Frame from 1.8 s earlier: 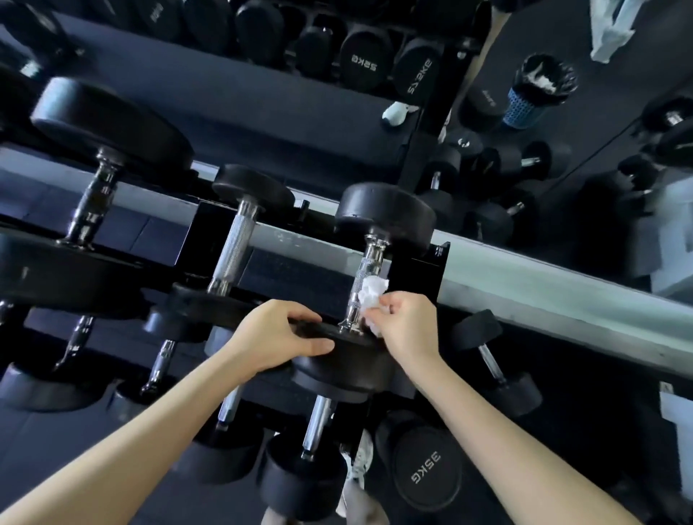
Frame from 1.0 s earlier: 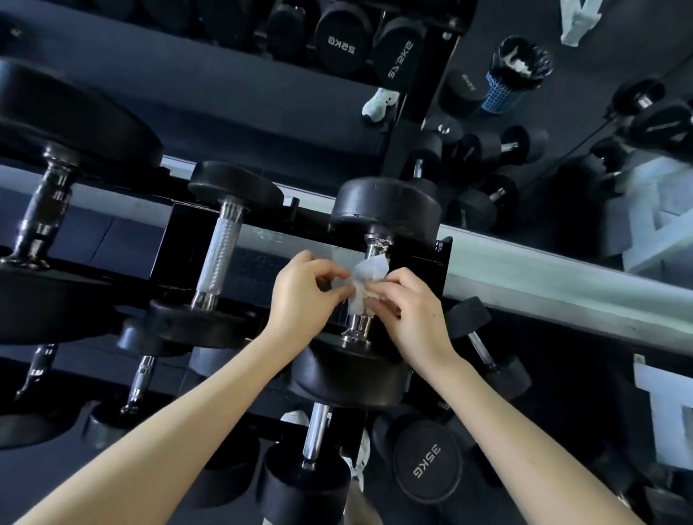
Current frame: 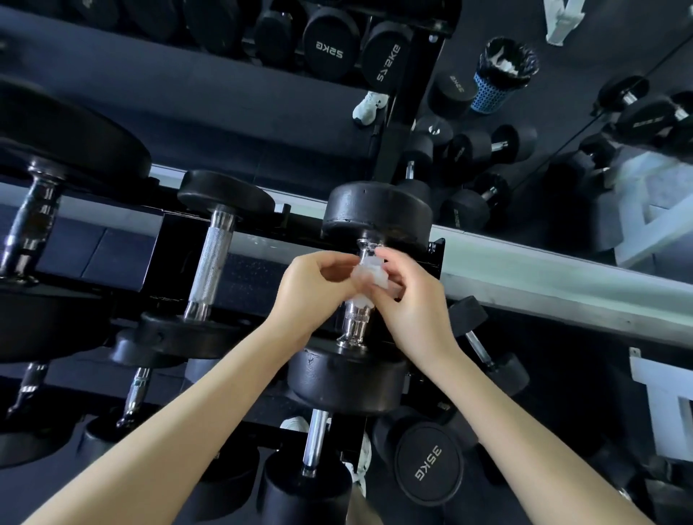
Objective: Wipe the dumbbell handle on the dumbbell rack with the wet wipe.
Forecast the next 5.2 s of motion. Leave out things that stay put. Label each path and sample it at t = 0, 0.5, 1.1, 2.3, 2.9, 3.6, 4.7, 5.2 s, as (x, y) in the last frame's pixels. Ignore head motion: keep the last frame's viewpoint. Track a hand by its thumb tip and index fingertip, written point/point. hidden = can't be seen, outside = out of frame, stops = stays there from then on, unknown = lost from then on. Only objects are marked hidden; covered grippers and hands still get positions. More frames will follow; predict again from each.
white wet wipe: (371, 276) (381, 271) (365, 264) (357, 327) (365, 281) (397, 281) (379, 287) (377, 309)
left hand: (369, 275)/(365, 261) (376, 275)/(377, 264) (316, 301)/(324, 296) (303, 304)/(307, 298) (301, 305)/(307, 298) (348, 280)/(354, 279) (362, 285)/(355, 260) (361, 284)/(357, 260)
right hand: (367, 278)/(370, 249) (384, 271)/(378, 248) (370, 277)/(366, 252) (357, 315)/(338, 315) (376, 262)/(361, 250) (398, 277)/(389, 273) (376, 273)/(361, 298) (368, 302)/(377, 336)

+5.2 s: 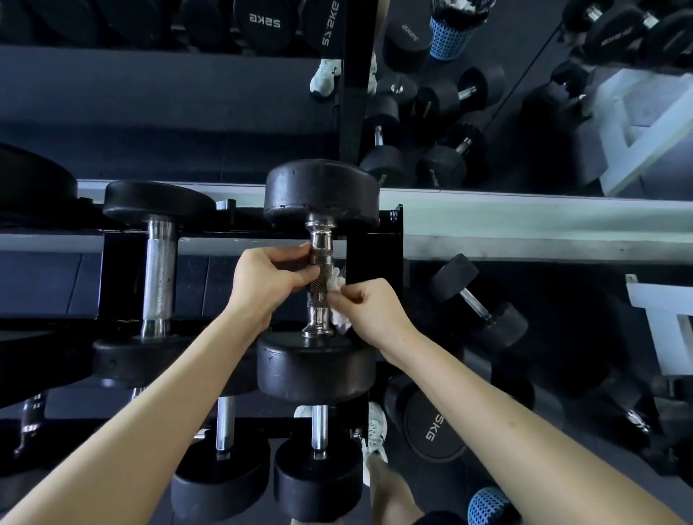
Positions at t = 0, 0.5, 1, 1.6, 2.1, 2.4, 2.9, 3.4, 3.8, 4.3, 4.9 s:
white wet wipe: (337, 292) (374, 274) (323, 277) (330, 317) (313, 296) (290, 262) (320, 249) (323, 243) (322, 246) (316, 292) (284, 344)
left hand: (318, 270)/(310, 246) (271, 255)/(275, 250) (283, 259)/(289, 255) (279, 265)/(284, 259) (322, 292)/(312, 258) (287, 243)/(274, 240) (321, 248)/(312, 251) (325, 242)/(320, 253) (326, 246)/(326, 251) (313, 306)/(310, 320) (285, 357)/(290, 341)
right hand: (327, 287)/(342, 320) (377, 262)/(373, 261) (320, 263)/(333, 245) (318, 313)/(340, 331) (311, 267)/(289, 280) (350, 264)/(331, 271) (364, 284)/(345, 287) (368, 268)/(351, 271) (374, 269)/(359, 269) (362, 274)/(348, 274) (368, 353)/(357, 343)

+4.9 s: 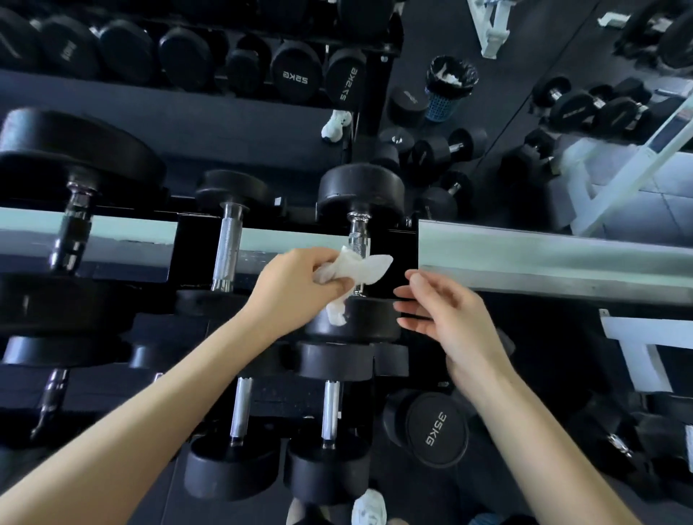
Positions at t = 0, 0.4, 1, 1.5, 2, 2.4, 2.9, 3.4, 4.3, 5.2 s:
white wet wipe: (351, 273) (389, 435) (348, 447) (345, 407) (330, 399) (324, 403) (324, 416) (323, 390) (327, 399) (340, 419)
left hand: (352, 280)/(355, 272) (420, 450)/(386, 435) (340, 457)/(349, 455) (314, 391)/(313, 378) (335, 374)/(335, 355) stops
right hand: (412, 276)/(403, 273) (408, 420)/(405, 417) (345, 441)/(345, 437) (347, 407)/(342, 399) (329, 398)/(325, 399) (328, 411)/(320, 402) (340, 413)/(326, 416) (342, 391)/(325, 396) (344, 397)/(332, 399) (331, 417)/(327, 415)

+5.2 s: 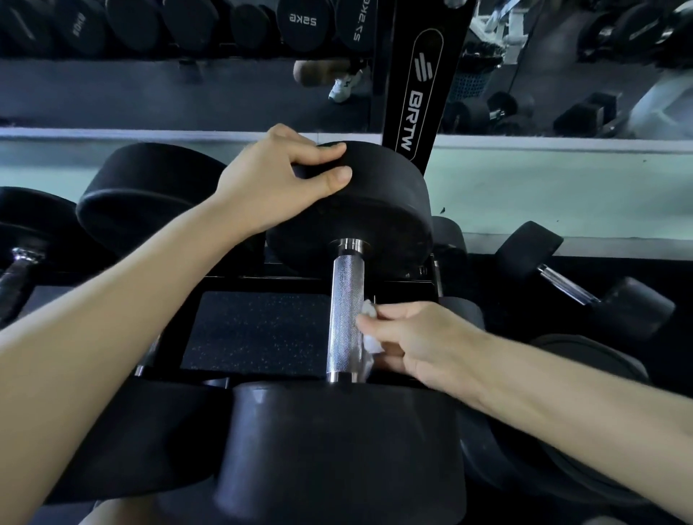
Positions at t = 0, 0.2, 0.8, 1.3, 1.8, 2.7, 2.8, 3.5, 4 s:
white wet wipe: (369, 334) (371, 289) (365, 306) (317, 282) (325, 292) (342, 321) (342, 281) (343, 261) (350, 278)
left hand: (352, 169)/(351, 144) (353, 169)/(352, 144) (349, 161)/(349, 139) (333, 168)/(341, 144) (333, 258)/(323, 272) (352, 301)/(338, 312) (353, 268)/(338, 275) (363, 263)/(353, 278) (367, 285)/(348, 271)
right hand: (349, 329)/(340, 328) (372, 292)/(339, 272) (350, 307)/(345, 295) (314, 279)/(312, 279) (340, 286)/(325, 270) (383, 229)/(348, 206) (398, 227)/(347, 204) (383, 242)/(353, 212) (388, 233)/(358, 212)

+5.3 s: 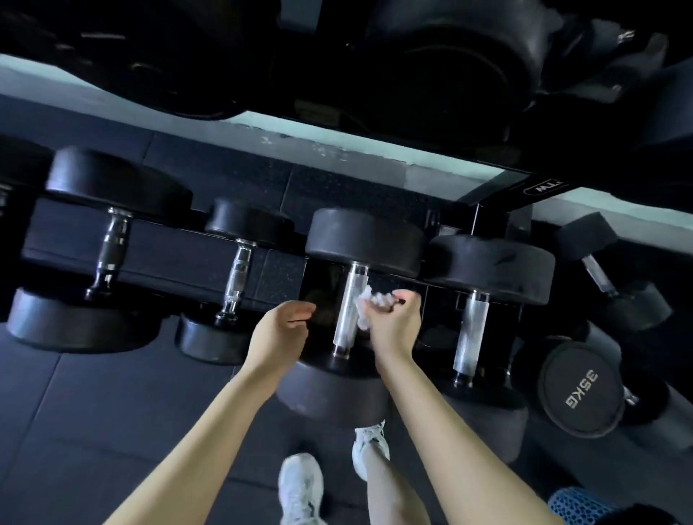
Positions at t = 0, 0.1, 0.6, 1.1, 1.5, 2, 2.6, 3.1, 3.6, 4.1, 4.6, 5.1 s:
white wet wipe: (375, 303) (366, 286) (362, 278) (358, 301) (376, 314) (367, 283) (366, 279) (363, 303) (334, 288) (355, 294) (357, 290) (350, 304)
left hand: (294, 329)/(315, 305) (285, 327)/(307, 305) (278, 314)/(302, 304) (276, 310)/(300, 300) (295, 307)/(319, 295) (291, 315)/(311, 304) (289, 311)/(307, 299) (290, 305)/(309, 295) (271, 305)/(289, 294) (358, 293)/(346, 284) (372, 295)/(356, 307) (353, 319)/(359, 306)
right hand: (363, 299)/(387, 292) (352, 287)/(364, 288) (360, 280)/(362, 297) (357, 300)/(359, 312) (387, 309)/(382, 316) (367, 284)/(372, 279) (368, 271)/(358, 281) (353, 308)/(348, 312) (354, 305)/(333, 282) (376, 311)/(365, 300) (377, 313)/(366, 301) (355, 290)/(359, 292)

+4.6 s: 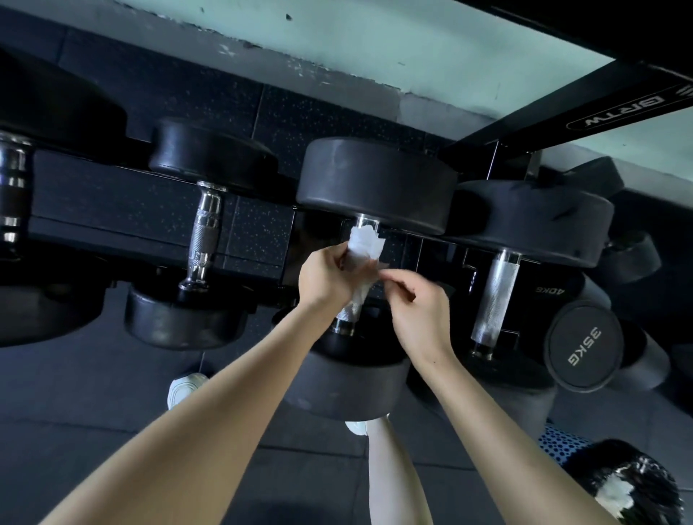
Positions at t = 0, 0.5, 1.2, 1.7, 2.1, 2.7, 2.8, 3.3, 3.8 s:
white wet wipe: (364, 251) (356, 270) (361, 253) (361, 249) (353, 282) (355, 310) (354, 307) (188, 304) (204, 229)
left hand: (384, 258)/(362, 273) (362, 289)/(367, 271) (333, 234)/(359, 240) (340, 239)/(357, 231) (343, 269)/(362, 274) (350, 309)/(338, 325) (340, 302)/(337, 315) (162, 292)/(190, 282) (84, 225)/(104, 213)
right hand: (391, 281)/(377, 265) (363, 252)/(367, 254) (365, 245)/(364, 242) (354, 239)/(359, 248) (336, 294)/(348, 293) (368, 314)/(365, 323) (364, 312)/(367, 320) (183, 274)/(197, 250) (209, 222)/(213, 217)

